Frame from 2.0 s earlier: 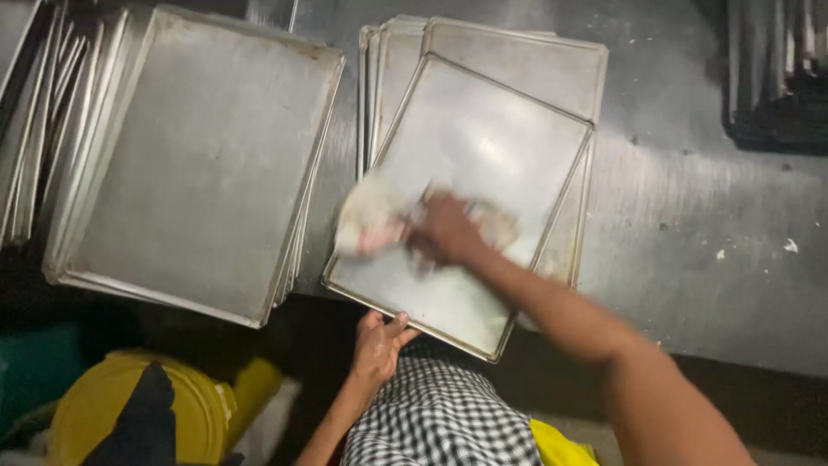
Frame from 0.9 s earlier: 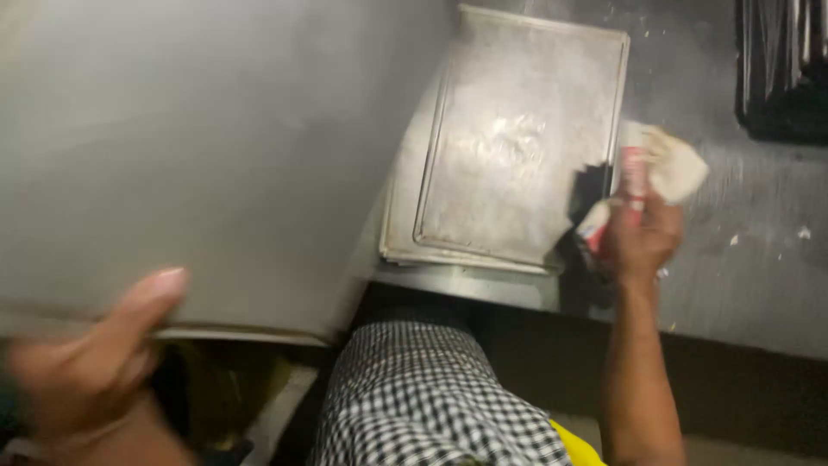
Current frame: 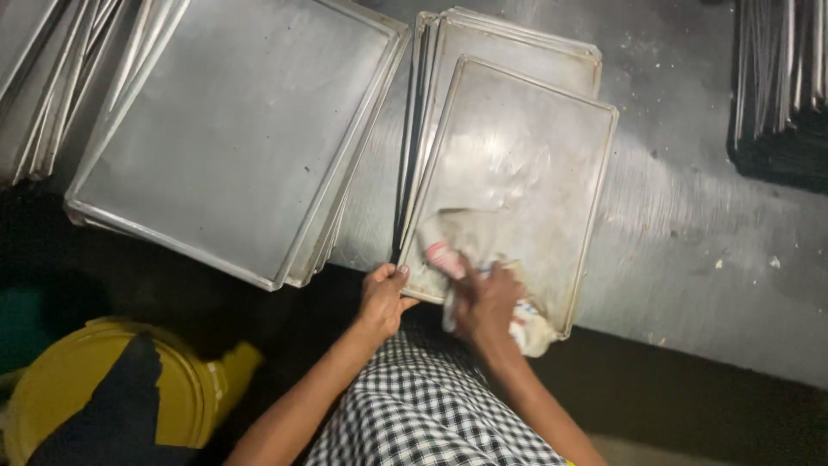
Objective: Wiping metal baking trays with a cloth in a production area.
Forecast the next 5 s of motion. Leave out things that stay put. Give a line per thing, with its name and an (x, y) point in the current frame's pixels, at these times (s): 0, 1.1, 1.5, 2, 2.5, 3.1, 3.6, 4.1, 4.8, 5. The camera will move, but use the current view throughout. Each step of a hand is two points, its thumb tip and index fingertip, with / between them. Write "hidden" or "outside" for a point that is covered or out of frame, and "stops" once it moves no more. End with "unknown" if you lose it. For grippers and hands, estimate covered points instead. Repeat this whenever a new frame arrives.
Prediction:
cream cloth with red print: (481, 272) (630, 31) (447, 196) (722, 288) (689, 243) (625, 86) (682, 124) (666, 158) (567, 203) (559, 203)
stained metal baking tray: (510, 194) (521, 144) (529, 149) (498, 143) (541, 188) (503, 185) (504, 189) (287, 164) (247, 120) (247, 120)
metal baking tray: hidden hidden hidden (514, 95) (514, 95) (514, 95) (514, 95) (514, 95) (514, 95) (524, 143)
left hand: (405, 273)/(409, 270) (425, 242)/(432, 250) (420, 234)/(421, 235) (440, 155)/(433, 177) (502, 292)/(482, 287) (442, 279)/(444, 274) (448, 280)/(447, 272) (268, 297)/(263, 283) (345, 271)/(344, 254) (417, 250)/(417, 251)
right hand: (459, 285)/(459, 251) (612, 48)/(622, 22) (453, 209)/(453, 174) (705, 285)/(722, 279) (652, 252)/(666, 243) (577, 94)/(584, 80) (665, 137)/(679, 116) (635, 187)/(648, 170) (547, 218)/(555, 189) (536, 224)/(541, 191)

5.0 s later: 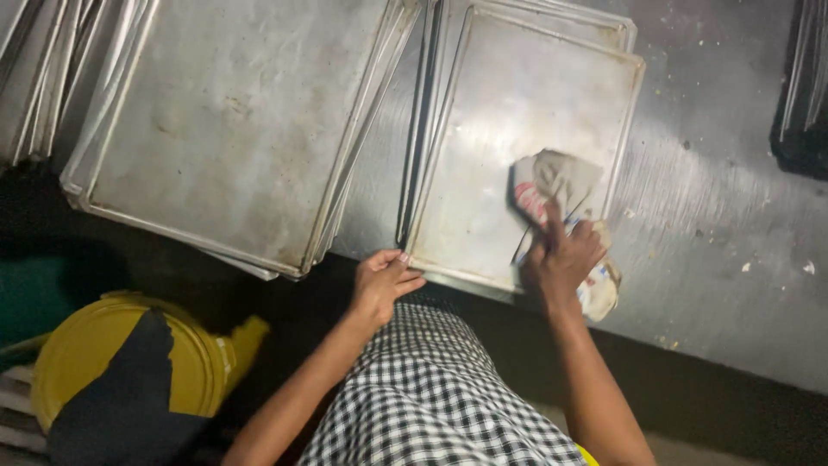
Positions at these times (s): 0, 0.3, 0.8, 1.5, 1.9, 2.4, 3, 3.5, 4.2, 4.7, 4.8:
cream cloth with red print: (563, 220) (432, 199) (436, 145) (532, 104) (609, 234) (701, 341) (534, 162) (516, 228) (655, 215) (533, 229) (530, 233)
metal baking tray: (524, 153) (533, 132) (521, 126) (523, 142) (507, 163) (555, 206) (517, 235) (506, 189) (206, 208) (195, 128) (195, 128)
left hand: (405, 259)/(406, 259) (410, 253)/(414, 250) (396, 250)/(403, 254) (399, 254)/(401, 258) (391, 247)/(395, 248) (508, 346)/(504, 344) (424, 307)/(425, 296) (434, 301)/(433, 292) (192, 356)/(186, 342) (172, 294)/(179, 253) (278, 295)/(271, 271)
right hand: (536, 240)/(544, 205) (423, 218)/(416, 183) (433, 158)/(428, 127) (500, 119)/(522, 79) (581, 245)/(598, 220) (691, 335)/(708, 327) (523, 184)/(526, 165) (515, 232)/(514, 209) (629, 245)/(644, 224) (512, 244)/(518, 213) (509, 247)/(516, 217)

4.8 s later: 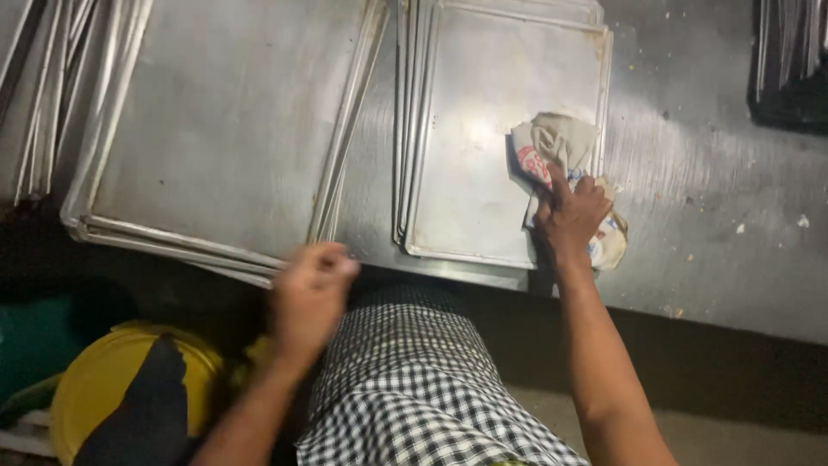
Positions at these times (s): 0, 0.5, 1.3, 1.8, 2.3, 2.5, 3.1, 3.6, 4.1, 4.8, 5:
cream cloth with red print: (565, 179) (441, 175) outside (445, 171) (728, 196) (715, 241) (449, 205) (465, 63) (598, 23) (574, 141) (571, 149)
metal baking tray: (505, 136) (515, 133) (497, 129) (500, 126) (481, 117) (515, 106) (500, 145) (486, 172) (465, 155) (287, 96) (273, 121)
left hand: (347, 264)/(337, 242) (420, 239)/(426, 244) (424, 231)/(426, 240) (406, 230)/(409, 236) (398, 166)/(379, 168) (550, 151)/(551, 151) (442, 250)/(442, 244) (446, 273)/(444, 268) (436, 258)/(438, 259) (309, 219)/(341, 161) (329, 239)/(348, 196)
right hand: (546, 197)/(551, 165) (436, 190)/(426, 153) (567, 27)/outside (443, 182)/(440, 146) (696, 211)/(724, 195) (703, 235)/(715, 225) (458, 221)/(448, 192) (445, 83)/(445, 50) (585, 28)/outside (553, 161)/(560, 127) (549, 163)/(556, 131)

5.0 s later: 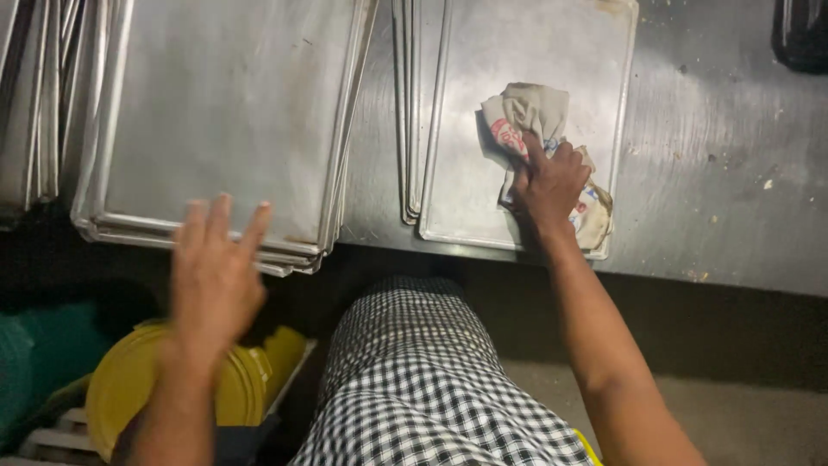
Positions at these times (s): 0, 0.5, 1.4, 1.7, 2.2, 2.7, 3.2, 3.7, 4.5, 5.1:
cream cloth with red print: (543, 153) (443, 198) (634, 14) (478, 195) (455, 147) (729, 239) (696, 179) (586, 58) (743, 107) (536, 167)
metal baking tray: (528, 123) (525, 136) (524, 113) (525, 125) (522, 142) (465, 166) (531, 172) (545, 200) (513, 194) (261, 162)
left hand: (262, 257)/(281, 212) (426, 256)/(429, 253) (418, 244)/(420, 255) (407, 248)/(413, 256) (403, 239)/(405, 246) (387, 177)/(381, 196) (458, 281)/(455, 282) (469, 295)/(468, 290) (468, 249)/(454, 240) (220, 279)/(269, 247)
right hand: (521, 166)/(527, 133) (440, 210)/(433, 170) (578, 5)/outside (480, 198)/(472, 171) (449, 158)/(454, 115) (697, 246)/(729, 230) (651, 219)/(663, 203) (546, 73)/(549, 44) (764, 88)/(779, 61) (522, 194)/(531, 179)

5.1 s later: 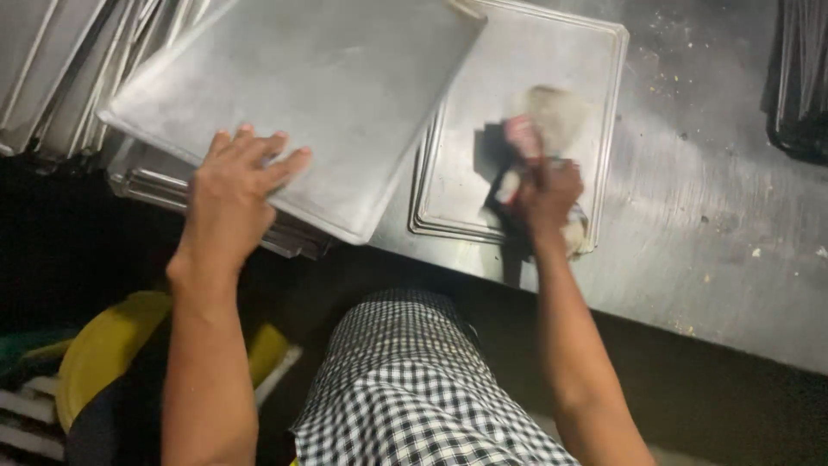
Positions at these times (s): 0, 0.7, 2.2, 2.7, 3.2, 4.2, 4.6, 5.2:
cream cloth with red print: (546, 149) (454, 186) (536, 24) (606, 22) (595, 153) outside (611, 103) (717, 100)
metal baking tray: (304, 91) (310, 68) stops
metal baking tray: (520, 127) (520, 137) (515, 122) (507, 116) (521, 110) (592, 148) (566, 160) (559, 144)
left hand: (258, 182)/(312, 157) (422, 241)/(424, 238) (436, 223)/(440, 228) (430, 223)/(433, 228) (444, 208)/(448, 213) (546, 245)/(540, 241) (500, 242)/(498, 239) (511, 218)/(509, 219)
right hand: (531, 174)/(541, 159) (440, 226)/(439, 196) (480, 28)/outside (561, 46)/(568, 29) (541, 193)/(553, 161) (733, 175)/(741, 158) (560, 137)/(562, 122) (666, 134)/(679, 128)

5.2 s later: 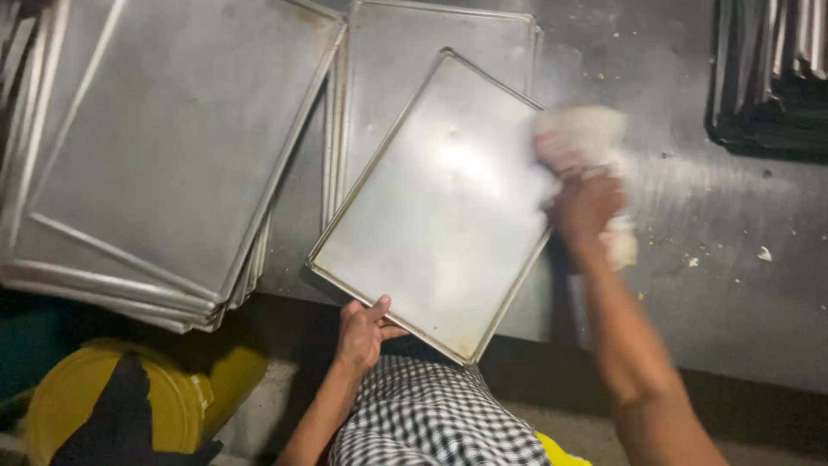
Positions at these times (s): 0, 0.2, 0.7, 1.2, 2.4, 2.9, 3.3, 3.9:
cream cloth with red print: (585, 171) (688, 143) (490, 236) (278, 180) (278, 180) (278, 180) (417, 188) (427, 197)
metal baking tray: (442, 207) (433, 194) (283, 217) (293, 204) (190, 151) (178, 168) (109, 168) (109, 168)
metal baking tray: (395, 71) (395, 71) (395, 71) (395, 71) (395, 71) (395, 71) (395, 71) (424, 166)
left hand: (383, 294)/(388, 291) (374, 246)/(374, 235) (185, 302)/(208, 275) (159, 329)/(168, 300) (63, 139)/(59, 93) (88, 153)/(38, 125) (265, 304)/(273, 277) (315, 274)/(315, 273)
right hand: (566, 189)/(580, 182) (676, 145)/(682, 136) (489, 187)/(499, 185) (372, 189)/(380, 186) outside (356, 120)/(371, 81) (452, 219)/(468, 186) (429, 228)/(439, 193)

